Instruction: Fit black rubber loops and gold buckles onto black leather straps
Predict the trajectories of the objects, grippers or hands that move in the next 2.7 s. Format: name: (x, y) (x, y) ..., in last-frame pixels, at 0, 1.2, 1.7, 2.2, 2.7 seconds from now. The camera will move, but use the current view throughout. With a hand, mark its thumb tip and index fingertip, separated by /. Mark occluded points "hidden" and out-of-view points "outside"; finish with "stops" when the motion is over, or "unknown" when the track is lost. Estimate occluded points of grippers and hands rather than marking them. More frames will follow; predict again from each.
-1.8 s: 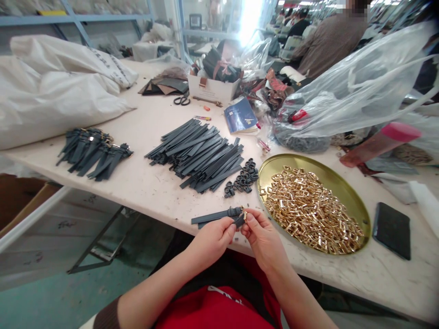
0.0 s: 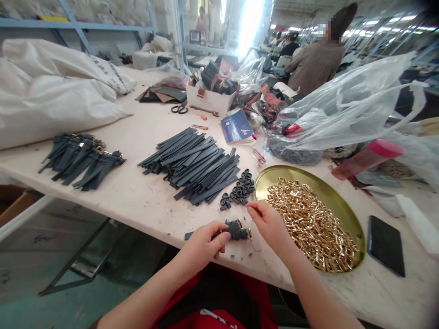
black leather strap: (219, 237) (221, 248) (219, 243) (223, 242) (233, 263)
gold buckle: hidden hidden hidden (249, 234) (251, 263)
left hand: (230, 235)/(231, 235) (227, 250)/(234, 236) (229, 242)/(223, 238) (233, 247)/(231, 242) (243, 275)/(240, 262)
right hand: (246, 212)/(241, 212) (240, 239)/(237, 236) (236, 241)/(229, 243) (239, 234)/(241, 232) (241, 263)/(237, 266)

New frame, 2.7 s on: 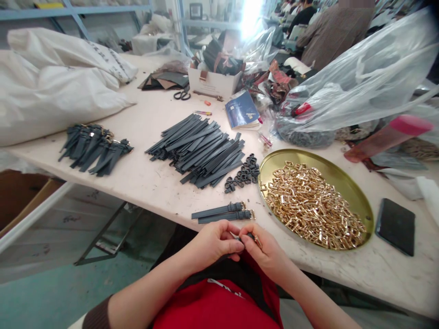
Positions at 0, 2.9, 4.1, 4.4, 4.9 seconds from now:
black leather strap: hidden hidden (210, 215) (224, 211) (236, 215)
black rubber loop: hidden hidden (244, 186) (241, 197) (237, 214)
left hand: (243, 246)/(241, 236) (197, 134)/(194, 133) (221, 208)/(225, 204) (228, 208)/(230, 217) (237, 216)/(239, 206)

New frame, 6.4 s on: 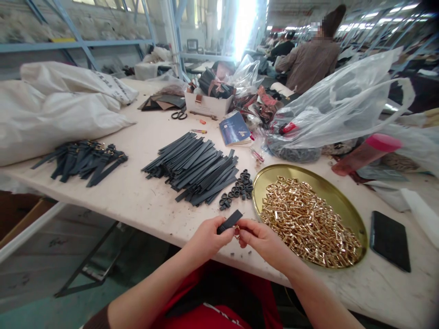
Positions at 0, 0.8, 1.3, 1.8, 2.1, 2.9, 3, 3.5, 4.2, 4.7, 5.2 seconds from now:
black leather strap: (222, 228) (225, 237) (226, 241) (226, 240) (222, 242) (225, 222) (220, 220) (223, 235) (223, 243) (220, 239) (216, 242)
gold buckle: (237, 231) (239, 228) (231, 243) (232, 244) (227, 238) hidden hidden hidden hidden hidden hidden
black rubber loop: hidden hidden hidden hidden hidden (244, 194) (243, 195) (238, 227) (238, 237) (231, 233) (232, 238)
left hand: (234, 229)/(230, 234) (226, 237)/(227, 248) (234, 243)/(231, 249) (234, 243)/(229, 248) (231, 244)/(228, 251) (227, 224)/(226, 229) (224, 220)/(223, 227) (231, 233)/(230, 241) (231, 243)/(231, 251) (228, 240)/(231, 243) (223, 240)/(222, 231)
right hand: (238, 232)/(229, 225) (240, 229)/(238, 223) (237, 237)/(234, 243) (239, 234)/(236, 241) (235, 242)/(235, 242) (244, 195)/(245, 199) (243, 198)/(243, 203) (240, 221)/(233, 227) (239, 233)/(236, 235) (233, 233)/(228, 234) (242, 231)/(232, 239)

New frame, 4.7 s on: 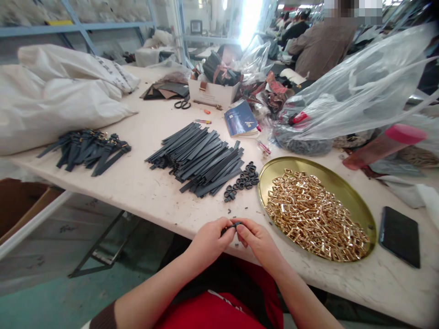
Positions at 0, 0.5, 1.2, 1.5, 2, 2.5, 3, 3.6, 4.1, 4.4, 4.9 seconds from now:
black leather strap: (225, 230) (221, 233) (230, 243) (231, 243) (233, 256) (237, 251) (236, 233) (215, 222) stops
black leather strap: hidden hidden hidden hidden hidden hidden hidden (206, 182) (206, 270) (211, 265) (226, 227)
gold buckle: hidden hidden (245, 232) (250, 235) (251, 254) hidden hidden (247, 220) stops
black rubber loop: (235, 225) (237, 230) (239, 242) hidden hidden hidden hidden (241, 220) stops
black rubber loop: hidden hidden hidden hidden hidden hidden hidden hidden (245, 195) (240, 217) (232, 221)
left hand: (233, 231)/(235, 234) (228, 231)/(227, 222) (236, 246)/(233, 242) (238, 249)/(235, 244) (236, 265)/(236, 251) (238, 255)/(237, 255) (237, 239)/(236, 251) (198, 188)/(196, 187) (224, 237)/(228, 227) (231, 236)/(237, 230) (233, 230)/(234, 238)
right hand: (238, 224)/(232, 225) (247, 223)/(237, 231) (240, 235)/(243, 244) (240, 236)/(241, 231) (239, 256)/(237, 258) (244, 248)/(240, 248) (241, 234)/(237, 234) (249, 206)/(245, 204) (245, 196)/(248, 199) (239, 213)/(242, 214) (236, 223)/(237, 219)

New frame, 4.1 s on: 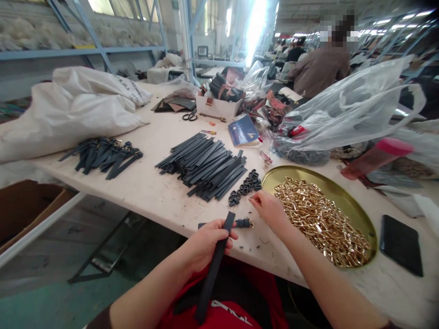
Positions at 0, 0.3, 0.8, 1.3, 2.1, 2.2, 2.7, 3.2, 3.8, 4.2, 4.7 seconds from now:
black leather strap: (215, 265) (220, 260) (233, 228) (236, 217) (233, 215) (230, 216) (232, 220) (233, 233) stops
gold buckle: hidden hidden hidden hidden (245, 210) (242, 212) (245, 220) (238, 231) (240, 237) (242, 238) (237, 232)
black rubber loop: (250, 199) (246, 218) (239, 222) hidden hidden hidden hidden hidden hidden hidden hidden
left hand: (231, 235)/(235, 227) (238, 234)/(244, 229) (240, 230)/(241, 238) (238, 219)/(239, 228) (244, 215)/(240, 217) (240, 215)/(238, 220) (236, 221)/(236, 231) (239, 235)/(240, 246) (238, 236)/(239, 245) (239, 236)/(240, 244) (244, 239)/(236, 244)
right hand: (250, 200)/(253, 203) (245, 214)/(248, 216) (242, 223)/(243, 220) (275, 189)/(273, 190) (245, 209)/(245, 211) (241, 213)/(239, 217) (247, 219)/(247, 216) (241, 229)/(240, 229) (246, 230)/(241, 235) (250, 231)/(245, 235) (243, 240)/(242, 241)

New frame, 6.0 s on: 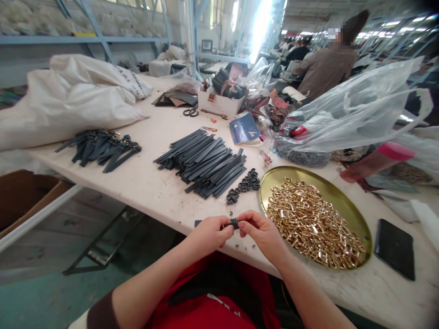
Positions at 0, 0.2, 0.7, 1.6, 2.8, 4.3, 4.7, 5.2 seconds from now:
black leather strap: (225, 226) (228, 231) (226, 231) (230, 244) (209, 284) (220, 231) (231, 230) (231, 230)
black leather strap: hidden hidden hidden hidden hidden hidden (235, 216) (211, 234)
gold buckle: hidden hidden hidden (250, 237) (244, 254) hidden (250, 228) (250, 228)
black rubber loop: (235, 223) (236, 228) (238, 228) (238, 243) hidden hidden (245, 228) (245, 228)
left hand: (233, 228)/(230, 238) (236, 233)/(234, 244) (231, 232)/(234, 224) (236, 251)/(241, 232) (233, 267)/(240, 264) (218, 192)/(215, 191) (222, 228)/(222, 226) (225, 215)/(230, 216)
right hand: (239, 222)/(238, 221) (239, 227)/(237, 226) (248, 219)/(240, 226) (239, 236)/(238, 233) (237, 253)/(235, 259) (245, 211)/(242, 207) (253, 204)/(251, 203) (252, 188)/(250, 190)

